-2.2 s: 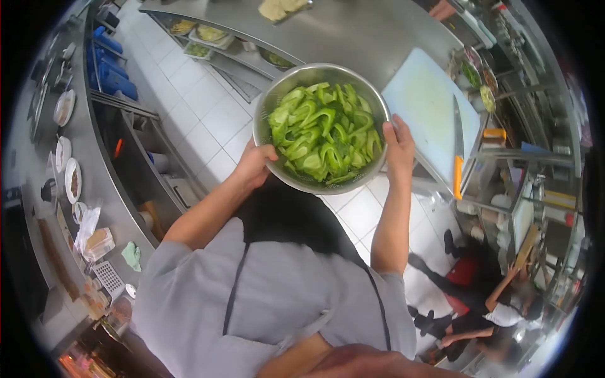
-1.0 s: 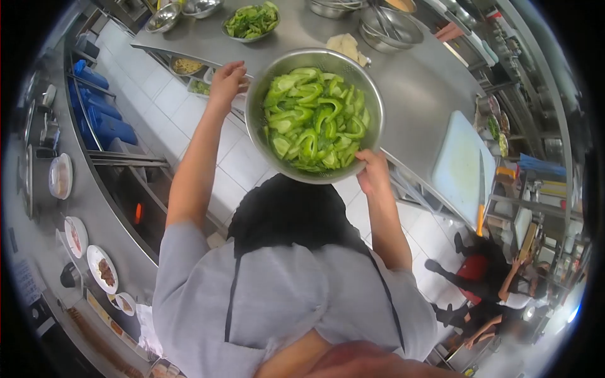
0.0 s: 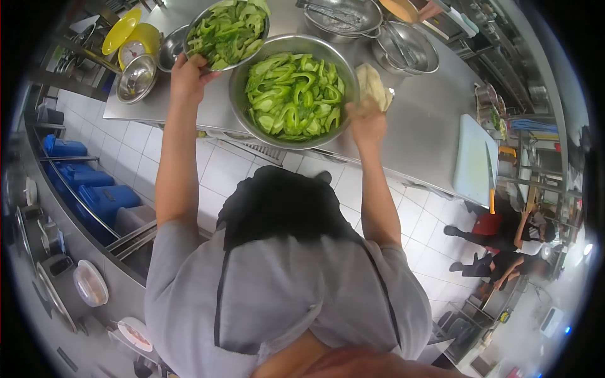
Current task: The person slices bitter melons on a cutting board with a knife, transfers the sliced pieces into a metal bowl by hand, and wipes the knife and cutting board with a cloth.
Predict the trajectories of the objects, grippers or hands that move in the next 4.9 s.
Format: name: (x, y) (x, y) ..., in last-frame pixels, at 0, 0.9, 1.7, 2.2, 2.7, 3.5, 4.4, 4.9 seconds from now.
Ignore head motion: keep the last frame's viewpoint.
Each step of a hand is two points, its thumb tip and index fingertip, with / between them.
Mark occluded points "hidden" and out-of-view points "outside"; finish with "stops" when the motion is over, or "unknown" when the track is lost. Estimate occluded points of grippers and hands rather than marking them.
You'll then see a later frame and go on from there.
large steel bowl of sliced bitter melon: (294, 92) (292, 93) (292, 93) (292, 93) (283, 85) (262, 61) (260, 54) (260, 54)
smaller steel bowl of green slices: (227, 33) (231, 54) (299, 76) (295, 72) (262, 46) stops
metal spoon: (390, 94) (390, 94) (390, 94) (390, 94) (390, 94) (390, 94) (390, 94) (391, 107)
left hand: (203, 59)/(202, 49) (204, 79)/(204, 67) (273, 63)/(268, 38) (271, 56)/(268, 36) (236, 99)/(231, 91) (141, 84)/(144, 84) (182, 84)/(174, 76) (373, 111)/(380, 91)
right hand: (345, 108)/(352, 100) (284, 105)/(273, 86) (330, 74)/(338, 58) (328, 65)/(327, 53) (337, 101)/(338, 92) (306, 79)/(329, 64) (335, 115)/(338, 105) (386, 118)/(390, 119)

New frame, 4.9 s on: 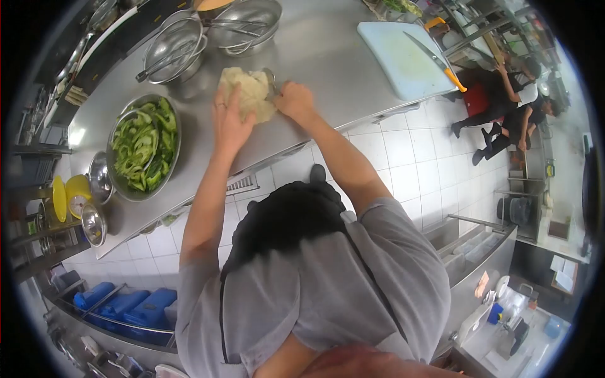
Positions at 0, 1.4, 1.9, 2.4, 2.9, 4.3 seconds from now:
beige cloth: (248, 93) (319, 67) (298, 70) (376, 68) (356, 61) (351, 90)
metal spoon: (273, 83) (371, 57) stops
knife with orange handle: (436, 60) (436, 60) (433, 58) (389, 37) (397, 73) (471, 84)
left hand: (250, 107)/(239, 87) (354, 69)/(353, 54) (312, 68)/(300, 56) (390, 55)/(391, 48) (371, 51)/(359, 47) (360, 78)/(359, 71)
right hand: (279, 95)/(285, 92) (402, 71)/(395, 63) (448, 79)/(446, 66) (410, 67)/(408, 48) (425, 107)/(420, 87) (481, 107)/(476, 105)

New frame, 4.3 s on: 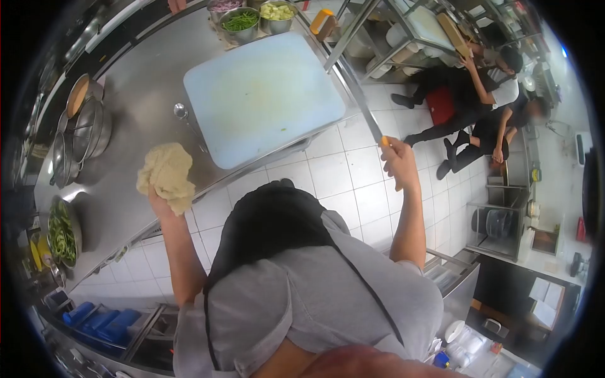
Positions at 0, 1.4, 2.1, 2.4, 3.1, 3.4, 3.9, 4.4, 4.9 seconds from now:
beige cloth: (167, 175) (259, 127) (161, 107) (145, 159) (155, 61) (170, 52) (170, 157) (147, 159) (180, 251)
metal spoon: (189, 126) (184, 124) (136, 220) (123, 234) (106, 206) (106, 207) (109, 220) (208, 292) (200, 288)
knife with orange handle: (364, 109) (359, 78) stops
left hand: (152, 174)/(162, 156) (190, 134)/(187, 135) (144, 230)/(146, 231) (133, 243)/(133, 241) (118, 215)/(116, 216) (119, 217)/(117, 218) (121, 228)/(123, 226) (220, 295)/(218, 290) (214, 292)/(210, 288)
right hand: (384, 145)/(379, 141) (258, 122)/(256, 110) (160, 108)/(154, 95) (146, 167)/(139, 159) (157, 62)/(146, 53) (176, 56)/(169, 50) (178, 163)/(167, 164) (148, 157)/(139, 152) (177, 240)/(173, 248)

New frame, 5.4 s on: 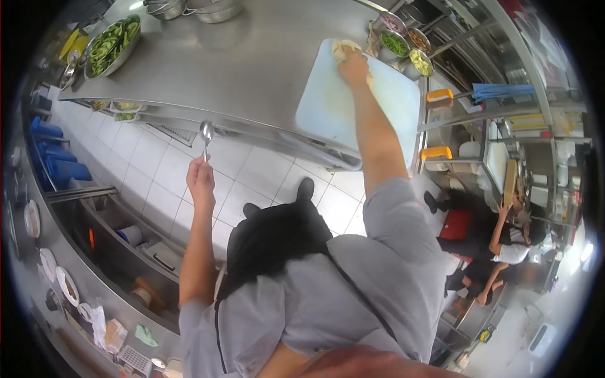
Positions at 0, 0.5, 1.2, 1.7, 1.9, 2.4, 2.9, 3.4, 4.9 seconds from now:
beige cloth: (348, 55) (283, 161) (345, 105) (387, 80) (374, 87) (394, 113) (409, 87) (394, 169) (285, 83)
metal spoon: (206, 142) (242, 67) (248, 68) (253, 68) (254, 68) (258, 68) (255, 71) (266, 76) (275, 77)
left hand: (205, 162)/(207, 158) (240, 86)/(238, 84) (246, 87)/(241, 83) (250, 86)/(244, 82) (251, 87)/(246, 83) (254, 86)/(249, 82) (249, 89)/(245, 85) (252, 92)/(251, 86) (254, 93)/(257, 94)
right hand: (339, 64)/(341, 48) (293, 147)/(281, 150) (351, 114)/(342, 107) (388, 88)/(386, 74) (381, 104)/(374, 93) (398, 122)/(400, 108) (397, 91)/(403, 89) (388, 170)/(400, 159) (294, 115)/(292, 116)

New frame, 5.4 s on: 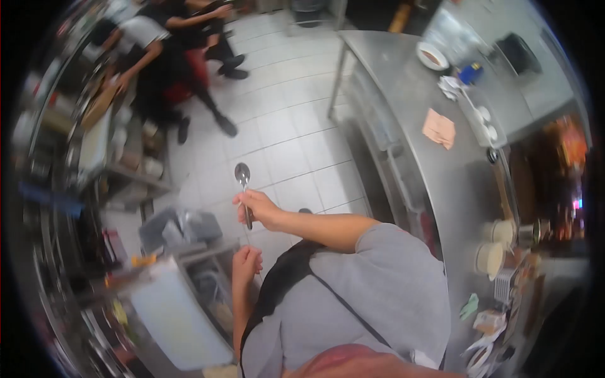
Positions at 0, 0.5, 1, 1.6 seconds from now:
metal spoon: (245, 191) (375, 199) (311, 109) (308, 22)
left hand: (253, 249)/(256, 252) (237, 211)/(237, 214) (244, 88)/(246, 89) (242, 83)/(242, 86)
right hand: (241, 198)/(235, 206) (376, 204)/(376, 204) (315, 117)/(316, 120) (314, 25)/(309, 27)

